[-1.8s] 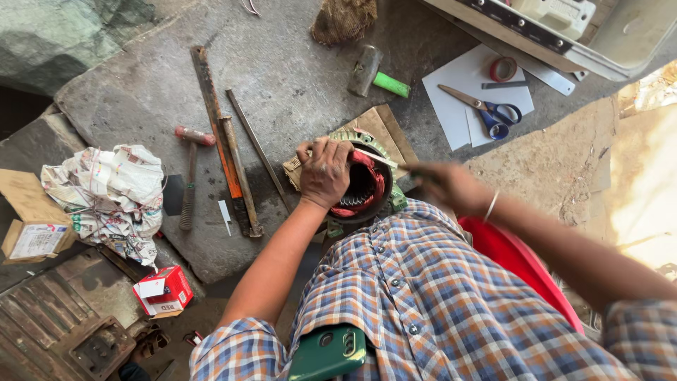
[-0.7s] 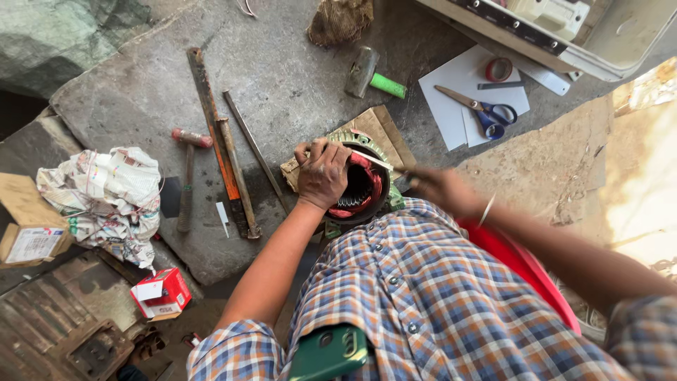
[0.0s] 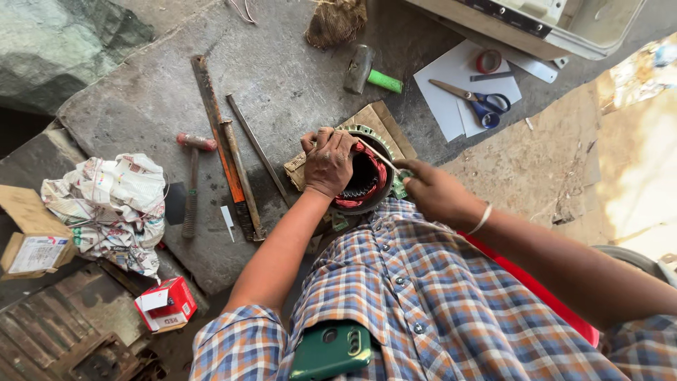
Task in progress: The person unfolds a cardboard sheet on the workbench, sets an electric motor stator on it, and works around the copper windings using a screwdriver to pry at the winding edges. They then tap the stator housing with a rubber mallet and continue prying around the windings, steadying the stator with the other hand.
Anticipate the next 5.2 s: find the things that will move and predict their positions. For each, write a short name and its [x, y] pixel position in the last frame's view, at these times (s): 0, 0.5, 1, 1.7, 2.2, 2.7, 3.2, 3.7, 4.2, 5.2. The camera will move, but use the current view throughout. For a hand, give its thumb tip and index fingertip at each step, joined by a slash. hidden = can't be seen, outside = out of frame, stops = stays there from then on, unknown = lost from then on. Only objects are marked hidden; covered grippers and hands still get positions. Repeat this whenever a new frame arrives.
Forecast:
green-handled screwdriver: [398, 170] [372, 149] [308, 154] [321, 172] [307, 144] [313, 153] [310, 160] [349, 112] [416, 137] [393, 143]
left hand: [347, 148]/[354, 140] [353, 141]/[348, 120] [299, 163]/[295, 138] [317, 193]/[314, 177] [301, 147]/[305, 141] [312, 159]/[312, 151] [306, 170]/[309, 159] [366, 162]/[363, 126] [366, 155]/[350, 122] [364, 147]/[354, 121]
right hand: [407, 184]/[396, 169] [375, 139]/[353, 144] [378, 111]/[372, 91] [370, 131]/[362, 117] [373, 129]/[367, 116] [372, 129]/[366, 115] [371, 131]/[365, 117] [373, 134]/[361, 117] [438, 147]/[423, 138] [403, 158]/[392, 144]

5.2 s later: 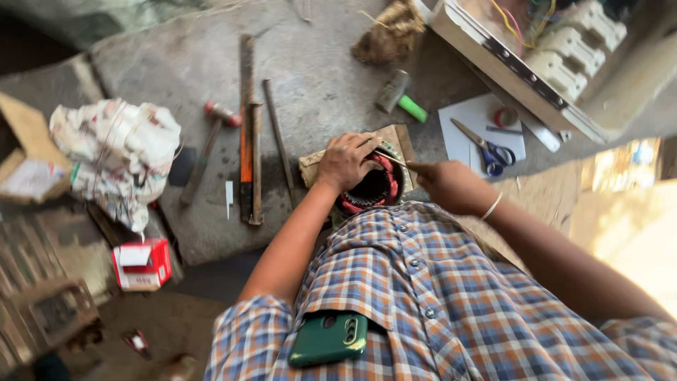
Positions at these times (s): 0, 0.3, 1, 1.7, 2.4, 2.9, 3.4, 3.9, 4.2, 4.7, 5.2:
green-handled screwdriver: [410, 167] [412, 147] [364, 118] [373, 128] [390, 125] [373, 143] [309, 177] [326, 180] [325, 192] [324, 191] [341, 195]
left hand: [380, 164]/[377, 138] [340, 149]/[334, 140] [351, 165]/[335, 164] [357, 165]/[342, 162] [352, 162]/[340, 160] [355, 160]/[340, 162] [326, 192]/[325, 171] [330, 194]/[324, 174] [323, 206]/[322, 188] [326, 202]/[325, 184] [339, 205]/[335, 190]
right hand: [416, 183]/[408, 168] [433, 162]/[426, 147] [372, 108]/[364, 112] [387, 126]/[377, 124] [416, 126]/[403, 125] [391, 145]/[379, 139] [384, 220]/[348, 183] [361, 162]/[347, 126] [357, 165]/[344, 126] [357, 167]/[346, 129] [358, 171]/[346, 134]

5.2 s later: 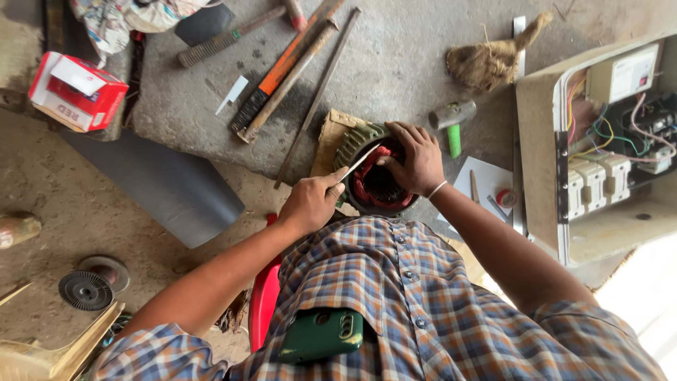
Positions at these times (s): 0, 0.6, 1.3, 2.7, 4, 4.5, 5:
green-handled screwdriver: [348, 175] [339, 171] [335, 177] [427, 163] [432, 119] [438, 130] [438, 133]
left hand: [341, 183]/[343, 165] [329, 185]/[333, 171] [332, 192]/[328, 175] [390, 150]/[365, 118] [395, 154]/[372, 122] [397, 157]/[375, 128] [398, 161]/[376, 130]
right hand: [376, 164]/[389, 124] [374, 158]/[387, 120] [365, 154]/[377, 117] [416, 173]/[426, 152] [447, 114]/[439, 108] [451, 128]/[439, 127] [457, 124]/[441, 125]

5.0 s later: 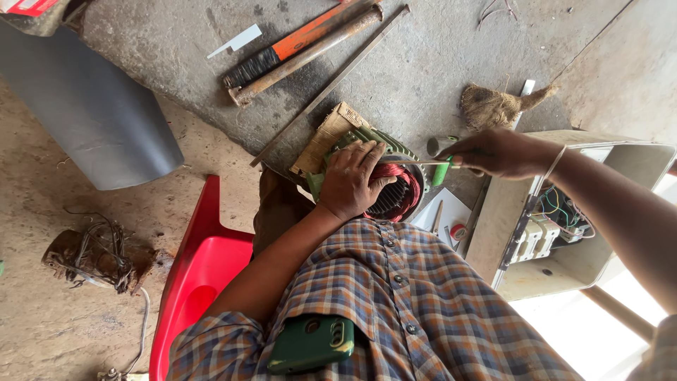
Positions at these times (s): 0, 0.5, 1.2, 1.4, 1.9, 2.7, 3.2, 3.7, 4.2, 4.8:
green-handled screwdriver: [436, 163] [440, 165] [443, 164] [445, 174] [441, 173] [424, 190] [403, 191] [395, 188] [340, 168] [335, 175]
left hand: [393, 179]/[382, 142] [394, 181]/[384, 144] [393, 180]/[381, 144] [393, 181]/[382, 145] [392, 180]/[380, 144] [397, 176]/[384, 139] [397, 177]/[389, 138] [391, 185]/[387, 157] [332, 181]/[353, 154] [324, 188]/[336, 164]
right hand: [458, 162]/[440, 156] [458, 164]/[442, 160] [464, 169]/[453, 162] [461, 180]/[449, 177] [453, 186]/[441, 176] [438, 201]/[423, 182] [412, 214]/[411, 204] [384, 234]/[400, 195] [408, 189]/[422, 168] [367, 170]/[391, 130]

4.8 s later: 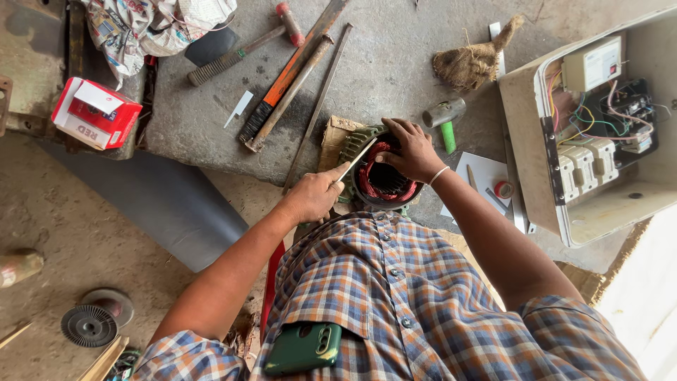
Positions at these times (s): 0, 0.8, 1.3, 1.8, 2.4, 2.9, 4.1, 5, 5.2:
green-handled screwdriver: [346, 171] [359, 178] [355, 168] [340, 172] [350, 168] [430, 124] [432, 138] [459, 201] [459, 201]
mallet with green handle: [445, 121] [445, 121] [445, 121] [445, 121] [445, 121] [445, 121] [445, 121] [435, 115] [434, 107]
left hand: [339, 184]/[344, 164] [356, 175]/[359, 164] [341, 170]/[348, 156] [335, 172]/[342, 163] [348, 167]/[351, 160] [401, 122]/[400, 108] [391, 148]/[374, 129] [364, 155]/[364, 141] [366, 167]/[371, 147]
right hand: [377, 161]/[384, 120] [367, 164]/[377, 123] [363, 161]/[376, 115] [366, 164]/[379, 120] [364, 162]/[376, 122] [416, 134]/[396, 133] [437, 136]/[439, 136] [429, 137]/[449, 117] [434, 119]/[444, 103]

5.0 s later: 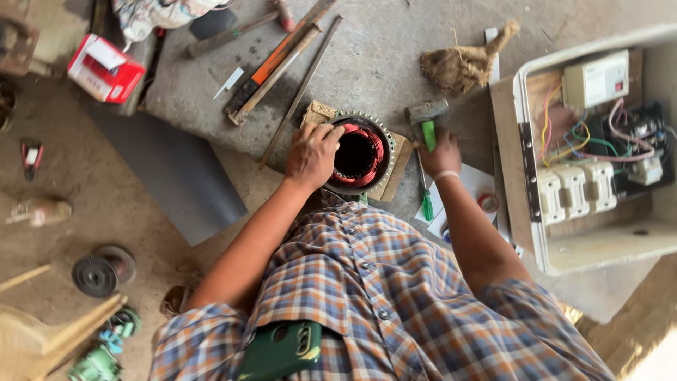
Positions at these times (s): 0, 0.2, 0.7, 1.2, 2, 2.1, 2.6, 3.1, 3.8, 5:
mallet with green handle: [427, 119] [430, 111] [441, 199] [445, 135] [416, 148] [403, 160] [381, 165] [435, 105] [412, 152] [419, 172]
left hand: [338, 142]/[340, 128] [340, 155]/[346, 135] [370, 128]/[388, 128] [375, 131]/[391, 129] [375, 132]/[393, 118] [372, 132]/[381, 105] [370, 135]/[370, 101] [368, 131]/[368, 102] [364, 136]/[365, 106] [375, 142]/[378, 113]
right hand: [416, 139]/[439, 121] [426, 122]/[438, 108] [419, 184]/[422, 175] [423, 139]/[434, 136] [412, 162]/[418, 146] [395, 170]/[409, 160] [386, 159]/[394, 149] [432, 127]/[437, 127] [398, 177]/[416, 159] [389, 181]/[402, 167]

